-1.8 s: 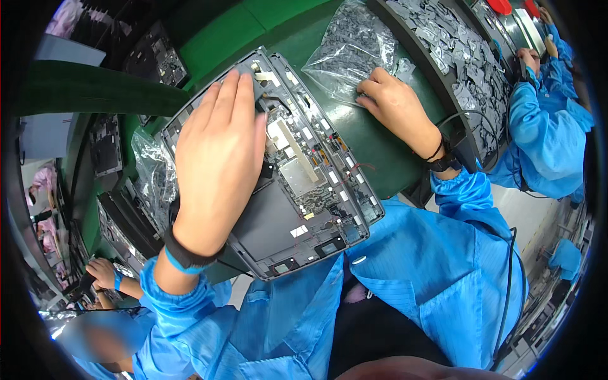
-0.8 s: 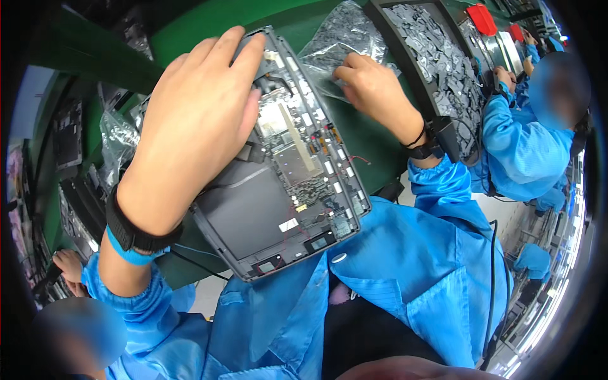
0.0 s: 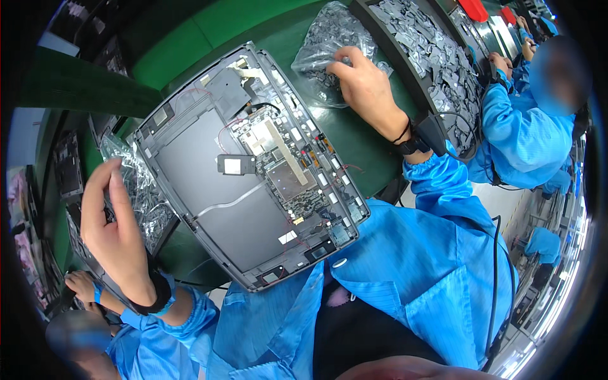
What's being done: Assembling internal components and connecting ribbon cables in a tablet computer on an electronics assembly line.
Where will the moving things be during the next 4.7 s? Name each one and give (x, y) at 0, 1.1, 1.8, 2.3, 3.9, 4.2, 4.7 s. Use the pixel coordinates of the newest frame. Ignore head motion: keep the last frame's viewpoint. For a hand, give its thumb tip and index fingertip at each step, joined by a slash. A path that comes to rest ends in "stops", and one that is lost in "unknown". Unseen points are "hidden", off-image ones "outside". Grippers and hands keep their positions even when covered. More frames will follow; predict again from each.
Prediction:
thin gray button strip: hidden hidden hidden hidden (189, 150) (171, 123) (219, 66)
left hand: (121, 176)/(118, 161) (157, 171)/(154, 154) (175, 186)/(169, 178) (149, 175)/(149, 171) (177, 159)/(169, 140) (162, 136)/(143, 113) (204, 69)/(204, 57)
right hand: (341, 76)/(333, 71) (331, 85)/(328, 76) (310, 35)/(307, 35) (267, 53)/(262, 35) (255, 43)/(248, 21) (185, 121)/(177, 107) (267, 1)/outside

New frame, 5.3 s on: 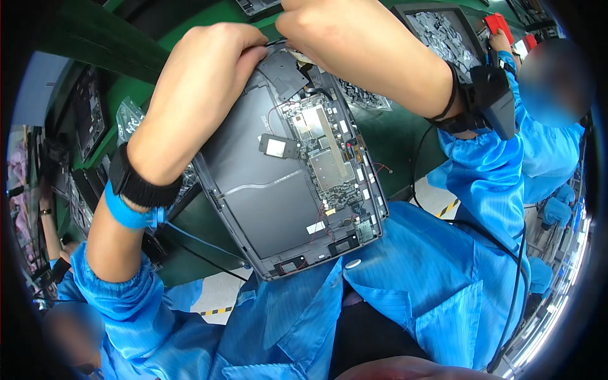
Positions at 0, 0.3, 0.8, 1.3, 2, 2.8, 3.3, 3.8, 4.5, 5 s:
gray plastic cover plate: (283, 74) (283, 74) (283, 74) (283, 74) (283, 74) (283, 74) (283, 74) (283, 74) (281, 76) (294, 53)
thin gray button strip: (273, 44) (279, 42) (281, 42) (286, 39) (282, 42) (282, 52) (283, 47) (284, 45) hidden hidden
left hand: (261, 50)/(262, 42) (267, 45)/(257, 39) (271, 49)/(260, 46) (270, 47)/(272, 37) (270, 46)/(276, 39) (272, 54)/(274, 47) (271, 51)/(273, 43) (271, 49)/(273, 42) (276, 47)/(273, 43) (266, 50)/(269, 37)
right hand: (301, 43)/(301, 35) (301, 34)/(301, 26) (304, 32)/(293, 32) (306, 37)/(298, 30) (303, 95)/(308, 49) (301, 104)/(306, 57) (304, 96)/(308, 53) (300, 101)/(305, 50) (314, 92)/(297, 73) (318, 80)/(306, 57)

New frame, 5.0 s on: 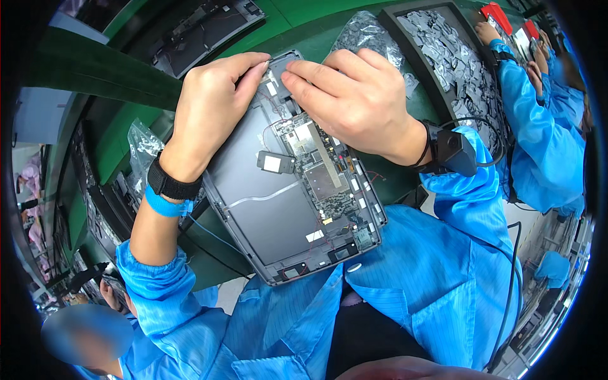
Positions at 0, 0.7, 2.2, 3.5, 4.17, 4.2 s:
gray plastic cover plate: (285, 72) (283, 72) (289, 63) (273, 70) (286, 73) (286, 74)
left hand: (260, 69)/(262, 55) (257, 68)/(262, 54) (252, 89)/(272, 65) (254, 94)/(261, 78) (266, 102)/(270, 73) (266, 102)/(270, 71)
right hand: (311, 96)/(297, 75) (312, 96)/(297, 77) (308, 93)/(308, 85) (296, 65)/(305, 58) (314, 102)/(294, 83) (313, 101)/(293, 84)

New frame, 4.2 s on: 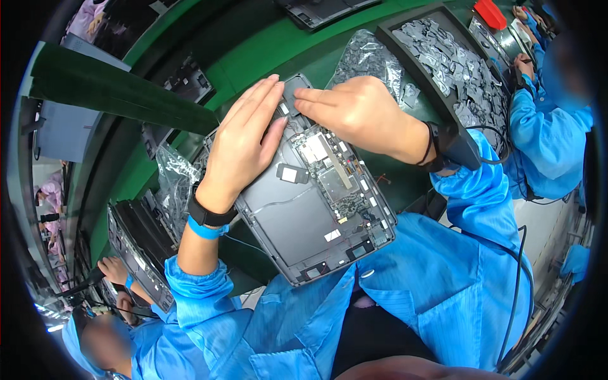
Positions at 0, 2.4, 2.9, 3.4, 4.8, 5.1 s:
tablet chassis with silver ribbon cable: (302, 182) (216, 55) (185, 84) stops
tablet chassis with black ribbon cable: (328, 8) (328, 8) (288, 14) (257, 36) (303, 175) (302, 172)
dark open tablet chassis: (176, 100) (157, 96) (89, 148) (87, 235) (145, 249) (145, 249)
left hand: (281, 119)/(282, 92) (180, 89)/(169, 90) (88, 145)/(91, 144) (101, 280)/(95, 264) (268, 214)/(233, 176) (209, 164)/(194, 134)
right hand: (321, 116)/(303, 101) (247, 31)/(245, 24) outside (311, 0)/outside (410, 288)/(386, 288) (315, 82)/(301, 71)

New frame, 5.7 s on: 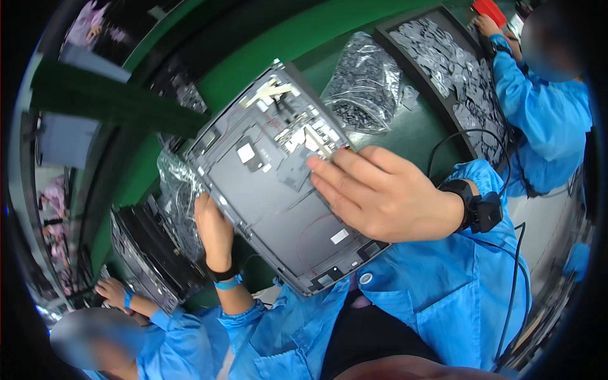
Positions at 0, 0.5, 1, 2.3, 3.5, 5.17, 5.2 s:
tablet chassis with black ribbon cable: (285, 180) (299, 176) (276, 194) (260, 226) (285, 203) (293, 201) (293, 201)
gray plastic cover plate: (296, 169) (290, 182) stops
left hand: (224, 204)/(219, 195) (203, 233)/(201, 204) (191, 252)/(187, 223) (195, 256)/(177, 227) (205, 220)/(198, 207) (211, 206)/(206, 198) (216, 200)/(211, 193)
right hand: (351, 205)/(331, 177) (343, 250)/(324, 142) (372, 258)/(314, 155) (363, 131)/(360, 118) (362, 123)/(365, 119) (297, 85)/(287, 72) (296, 85)/(287, 73)

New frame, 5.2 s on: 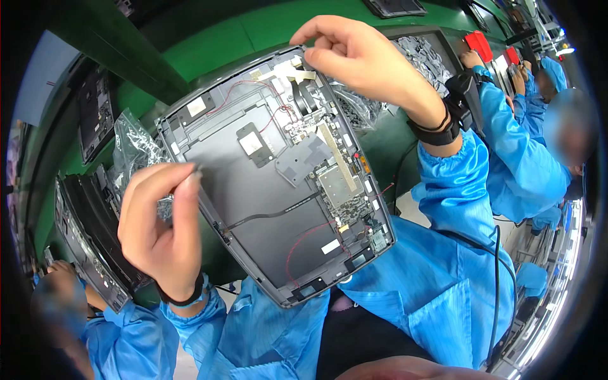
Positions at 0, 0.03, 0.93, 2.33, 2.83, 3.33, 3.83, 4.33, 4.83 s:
gray plastic cover plate: (302, 161) (302, 161) (302, 161) (302, 161) (302, 161) (299, 163) (286, 74) (281, 66) (279, 64)
thin gray button strip: (198, 171) (206, 159) (241, 126) (261, 52) hidden hidden hidden hidden hidden
left hand: (186, 178)/(182, 167) (194, 171)/(191, 161) (231, 133)/(229, 133) (246, 57)/(240, 47) (247, 64)/(244, 46) (276, 197)/(281, 154) (234, 84)/(240, 50) (242, 67)/(233, 66) (245, 62)/(233, 61)
right hand: (312, 60)/(300, 46) (311, 60)/(300, 46) (262, 116)/(257, 109) (289, 48)/(294, 39) (300, 48)/(305, 39) (350, 120)/(349, 108) (327, 117)/(324, 103) (308, 106)/(317, 102) (315, 98)/(322, 93)

